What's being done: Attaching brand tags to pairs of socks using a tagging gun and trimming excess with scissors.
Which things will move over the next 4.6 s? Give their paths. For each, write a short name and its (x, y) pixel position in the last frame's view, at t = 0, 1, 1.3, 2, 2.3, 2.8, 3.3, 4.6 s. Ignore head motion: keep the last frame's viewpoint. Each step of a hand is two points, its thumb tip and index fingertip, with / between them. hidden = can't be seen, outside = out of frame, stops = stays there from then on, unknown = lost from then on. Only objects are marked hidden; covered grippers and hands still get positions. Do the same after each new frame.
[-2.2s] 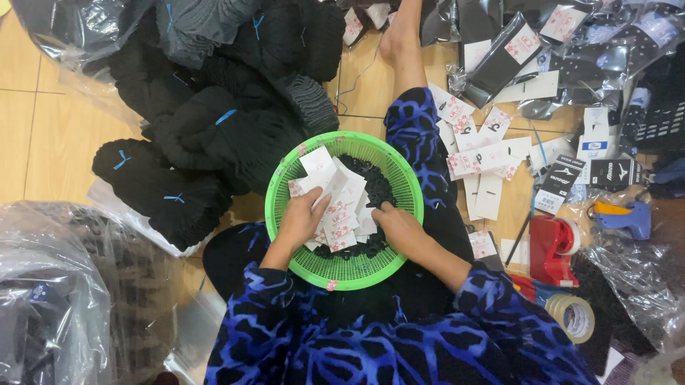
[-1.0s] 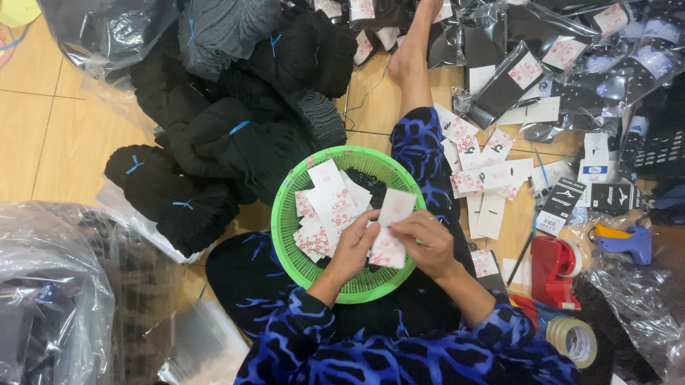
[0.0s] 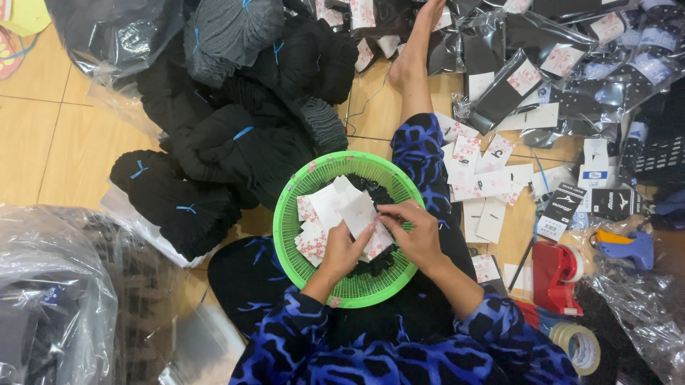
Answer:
white floral brand tag: (365, 224) (376, 240) (378, 232) (387, 243) (479, 184) (455, 145) stops
white floral brand tag: hidden hidden hidden hidden (342, 218) (338, 231) (339, 222) (478, 177)
left hand: (371, 229)/(367, 224) (375, 246)/(379, 222) (375, 236)/(374, 238) (370, 239)/(381, 247) (353, 237)/(322, 218) (323, 214)/(320, 214) (323, 217)/(323, 215) (339, 230)/(317, 215)
right hand: (380, 216)/(379, 209) (383, 230)/(383, 231) (380, 232)/(378, 238) (390, 243)/(390, 245) (423, 201)/(422, 199) (389, 221)/(387, 223) (370, 224)/(376, 221) (385, 219)/(381, 215)

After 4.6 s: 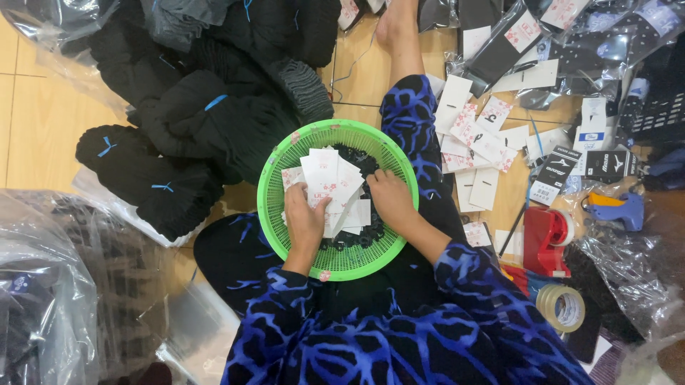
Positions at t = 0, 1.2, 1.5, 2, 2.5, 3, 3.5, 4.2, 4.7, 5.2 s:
white floral brand tag: (322, 182) (358, 197) (358, 202) (359, 203) (369, 216) (469, 128) (468, 143) (468, 143) hidden hidden
white floral brand tag: hidden hidden hidden hidden (326, 189) (334, 196) (340, 202) (361, 205) (427, 173) (457, 141)
left hand: (330, 200)/(305, 185) (352, 207)/(348, 210) (356, 209)/(358, 217) (347, 201)/(323, 169) (358, 206)/(368, 222) (337, 209)/(325, 173) (332, 203)/(338, 205) (359, 215)/(362, 204) (339, 199)/(338, 191) (333, 205)/(316, 190)
right hand: (378, 186)/(373, 182) (365, 203)/(366, 196) (365, 210)/(368, 199) (361, 214)/(363, 206) (369, 216)/(364, 217) (416, 169)/(417, 163) (374, 197)/(368, 196) (367, 207)/(367, 206) (421, 178)/(425, 175) (385, 200)/(382, 200)

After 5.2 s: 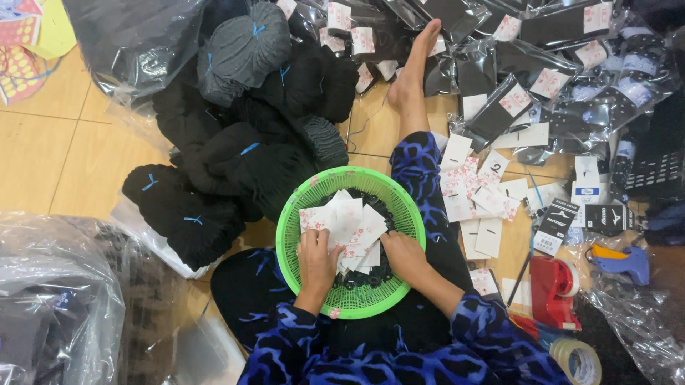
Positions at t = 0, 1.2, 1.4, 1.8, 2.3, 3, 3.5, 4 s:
white floral brand tag: (348, 227) (369, 236) (373, 240) (388, 237) (491, 194) hidden hidden hidden
white floral brand tag: hidden hidden hidden hidden (349, 218) (363, 236) (367, 241) (370, 241)
left hand: (345, 249)/(330, 234) (359, 238)/(366, 245) (368, 244)/(371, 244) (367, 234)/(379, 235) (361, 242)/(336, 217) (353, 235)/(345, 249) (354, 244)/(355, 239) (357, 243)/(360, 237)
right hand: (394, 246)/(390, 246) (373, 248)/(369, 245) (378, 242)/(376, 239) (391, 242)/(392, 237) (385, 248)/(385, 245) (391, 242)/(390, 235) (380, 242)/(377, 228) (369, 239)/(370, 237)

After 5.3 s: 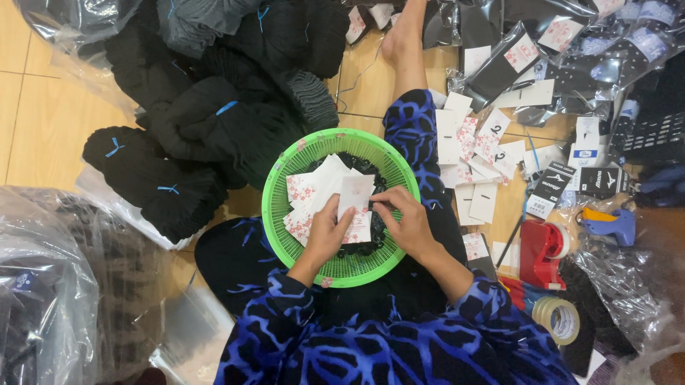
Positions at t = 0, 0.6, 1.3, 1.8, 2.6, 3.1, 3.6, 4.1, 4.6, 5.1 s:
white floral brand tag: (355, 209) (366, 212) (476, 152) (490, 193) stops
white floral brand tag: hidden hidden (352, 197) (352, 205) (364, 215) (364, 208) (370, 218) (468, 166) (502, 167) (502, 167)
white floral brand tag: hidden hidden hidden hidden hidden hidden hidden (343, 194) (360, 205) (365, 208)
left hand: (353, 207)/(352, 215) (357, 213)/(364, 214) (358, 215)/(341, 201) (340, 205)/(332, 212) (364, 215)/(364, 208) (356, 209)/(337, 179) (363, 212)/(373, 221) (355, 217)/(342, 176) (347, 209)/(344, 213) (360, 212)/(357, 202)
right hand: (378, 203)/(372, 200) (369, 210)/(368, 206) (436, 178)/(439, 177) (384, 209)/(383, 211) (370, 213)/(372, 204) (367, 216)/(364, 211) (372, 218)/(368, 218) (451, 178)/(453, 175) (388, 217)/(384, 217) (373, 211)/(378, 203)

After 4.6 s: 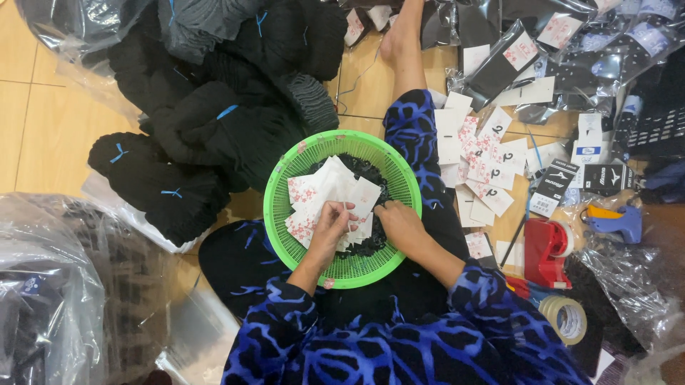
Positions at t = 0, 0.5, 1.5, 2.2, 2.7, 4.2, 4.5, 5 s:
white floral brand tag: (360, 205) (364, 208) (365, 219) (367, 226) (467, 153) (471, 168) stops
white floral brand tag: hidden hidden hidden hidden (342, 201) (358, 216) (363, 215) (370, 228)
left hand: (346, 210)/(343, 214) (359, 212)/(356, 202) (355, 215)/(339, 183) (356, 219)/(363, 231) (346, 215)/(343, 194) (352, 216)/(360, 220) (356, 220)/(364, 218) (357, 225)/(369, 216)
right hand: (389, 216)/(384, 216) (373, 211)/(377, 202) (366, 223)/(371, 216) (367, 225)/(366, 228) (425, 180)/(425, 180) (369, 226)/(361, 216) (370, 227)/(373, 218) (373, 233)/(376, 227)

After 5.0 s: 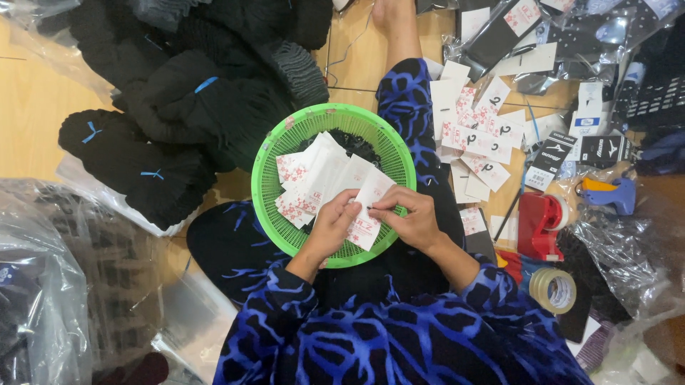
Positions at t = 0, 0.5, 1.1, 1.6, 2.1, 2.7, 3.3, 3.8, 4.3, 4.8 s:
white floral brand tag: (369, 209) (479, 98) stops
white floral brand tag: hidden (350, 181) (350, 184) (358, 191) (371, 198) (456, 86) stops
white floral brand tag: hidden hidden hidden hidden hidden (331, 178) (362, 210) (359, 196) stops
left hand: (354, 204)/(366, 194) (352, 209)/(339, 177) (344, 206)/(330, 186) (348, 200)/(355, 193) (354, 201)/(361, 181) (344, 206)/(326, 180) (357, 206)/(363, 184) (358, 202)/(355, 189) (349, 210)/(354, 198) (337, 195)/(356, 197)
right hand: (371, 212)/(375, 206) (375, 202)/(374, 200) (380, 188)/(371, 185) (362, 199)/(364, 193) (371, 200)/(374, 196) (380, 199)/(376, 201) (364, 194)/(358, 189) (366, 196)/(367, 186) (362, 202)/(362, 195) (360, 206)/(365, 199)

